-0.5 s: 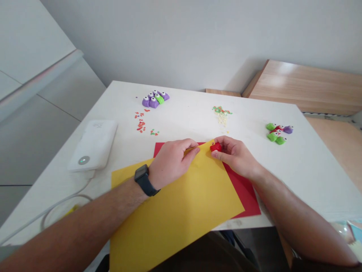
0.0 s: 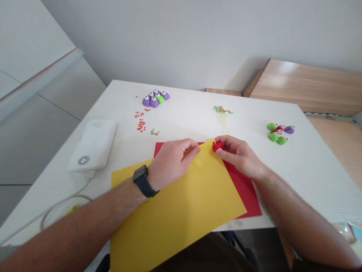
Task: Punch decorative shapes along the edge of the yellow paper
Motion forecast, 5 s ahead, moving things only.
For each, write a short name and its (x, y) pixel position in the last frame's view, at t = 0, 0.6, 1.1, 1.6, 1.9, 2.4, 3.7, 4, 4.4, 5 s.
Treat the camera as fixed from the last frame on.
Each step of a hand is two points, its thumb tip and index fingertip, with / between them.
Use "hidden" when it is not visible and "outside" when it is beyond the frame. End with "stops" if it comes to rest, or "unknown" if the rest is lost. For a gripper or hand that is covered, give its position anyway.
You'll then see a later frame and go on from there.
red craft punch: (218, 146) (218, 146) (218, 146) (219, 147) (219, 146) (221, 145) (226, 148) (226, 149) stops
right hand: (216, 151)/(214, 144) (219, 150)/(215, 143) (218, 150)/(214, 144) (218, 151)/(215, 145) (219, 150)/(216, 145) (221, 147)/(218, 142) (220, 148)/(217, 151) (218, 150)/(216, 153) (214, 153)/(213, 157) (214, 152)/(214, 157)

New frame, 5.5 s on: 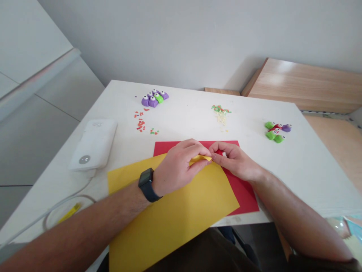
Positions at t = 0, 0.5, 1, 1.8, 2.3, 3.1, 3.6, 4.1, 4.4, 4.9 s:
yellow paper sheet: (169, 205) (169, 204) (170, 205) (171, 206) (172, 207) (175, 205) (177, 198) (180, 177) (187, 176) (194, 182)
red craft punch: (221, 153) (221, 152) (221, 152) (221, 150) (221, 149) (237, 131) (250, 129) (256, 130) stops
left hand: (206, 159)/(210, 159) (206, 160)/(209, 161) (207, 160)/(209, 160) (210, 159)/(204, 165) (211, 161)/(209, 166) (203, 153)/(200, 153) (187, 132)/(184, 136) (161, 113)/(163, 112) (169, 121)/(172, 119) (178, 130)/(180, 128)
right hand: (210, 155)/(210, 159) (210, 154)/(211, 160) (211, 152)/(212, 158) (213, 152)/(211, 155) (211, 151)/(211, 154) (230, 127)/(228, 127) (245, 131)/(247, 123) (255, 132)/(255, 125) (255, 132)/(256, 127) (252, 124)/(240, 124)

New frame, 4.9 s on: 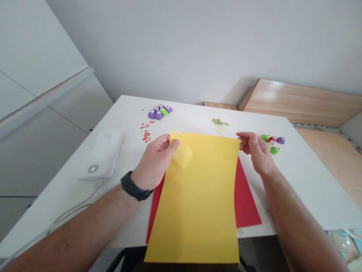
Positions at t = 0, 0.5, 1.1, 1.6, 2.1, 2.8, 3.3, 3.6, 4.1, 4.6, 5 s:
yellow paper sheet: (198, 190) (204, 199) (202, 203) (198, 199) (195, 201) (195, 201) (199, 203) (201, 202) (196, 204) (199, 203) (183, 195)
purple craft punch: (169, 109) (169, 109) (169, 109) (169, 109) (169, 109) (178, 114) (196, 117) (211, 135) (221, 138) (218, 141) (222, 142)
left hand: (184, 141)/(185, 140) (188, 142)/(187, 149) (186, 143)/(181, 153) (182, 143)/(184, 148) (181, 144)/(184, 147) (181, 142)/(184, 144) (186, 147)/(184, 143) (191, 155)/(189, 149) (192, 151)/(189, 153) (199, 170)/(200, 165) (186, 149)/(182, 156)
right hand: (249, 136)/(239, 136) (230, 148)/(228, 149) (225, 149)/(224, 151) (213, 126)/(215, 123) (170, 111)/(171, 104) (177, 116)/(178, 112) (195, 121)/(195, 114) (213, 138)/(213, 130) (221, 142)/(221, 133) (216, 147)/(216, 139) (221, 146)/(221, 138)

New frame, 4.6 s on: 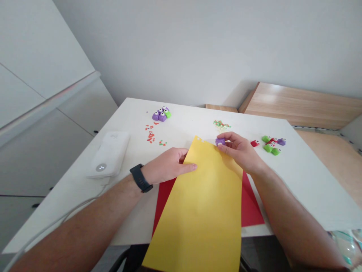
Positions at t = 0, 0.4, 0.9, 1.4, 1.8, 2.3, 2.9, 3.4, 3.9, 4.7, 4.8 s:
yellow paper sheet: (203, 199) (187, 193) (184, 200) (184, 202) stops
purple craft punch: (220, 141) (223, 142) (223, 145) (220, 145) (220, 145) (217, 149) (217, 148) stops
left hand: (202, 168)/(202, 164) (189, 148)/(185, 156) (192, 152)/(189, 160) (193, 155)/(190, 162) (193, 155)/(189, 163) (194, 156)/(190, 163) stops
right hand: (218, 146)/(218, 140) (223, 146)/(222, 138) (224, 148)/(221, 139) (221, 149)/(218, 141) (223, 150)/(219, 141) (218, 152)/(215, 144) (216, 155)/(213, 146) (215, 154)/(213, 148) (212, 153)/(213, 150) (211, 156)/(211, 151) (211, 156)/(211, 151)

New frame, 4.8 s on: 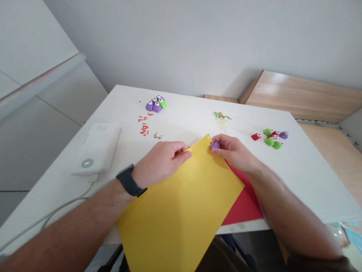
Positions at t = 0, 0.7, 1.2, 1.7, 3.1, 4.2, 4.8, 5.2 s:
purple craft punch: (215, 145) (213, 145) (216, 142) (226, 131) (224, 133) (219, 142) (216, 145) (216, 145)
right hand: (210, 151)/(211, 146) (208, 151)/(209, 146) (214, 147)/(212, 140) (225, 129)/(224, 128) (223, 131)/(222, 132) (219, 145)/(215, 140) (216, 150)/(211, 143) (215, 151)/(210, 144)

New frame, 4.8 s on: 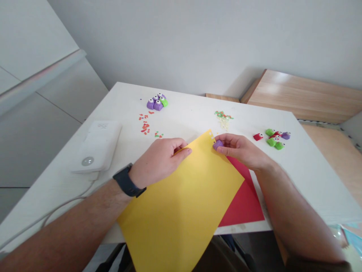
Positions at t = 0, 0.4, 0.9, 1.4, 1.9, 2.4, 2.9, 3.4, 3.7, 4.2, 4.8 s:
purple craft punch: (218, 144) (218, 145) (218, 145) (218, 145) (218, 145) (218, 145) (218, 146) (217, 146) (217, 143) (227, 132) (227, 131)
right hand: (218, 149)/(213, 143) (217, 151)/(211, 143) (216, 152)/(212, 145) (216, 152)/(213, 145) (216, 152)/(212, 145) (215, 152)/(213, 146) (213, 152)/(213, 147) (212, 152)/(213, 148) (214, 149)/(213, 145) (226, 132)/(223, 130) (230, 127)/(225, 132)

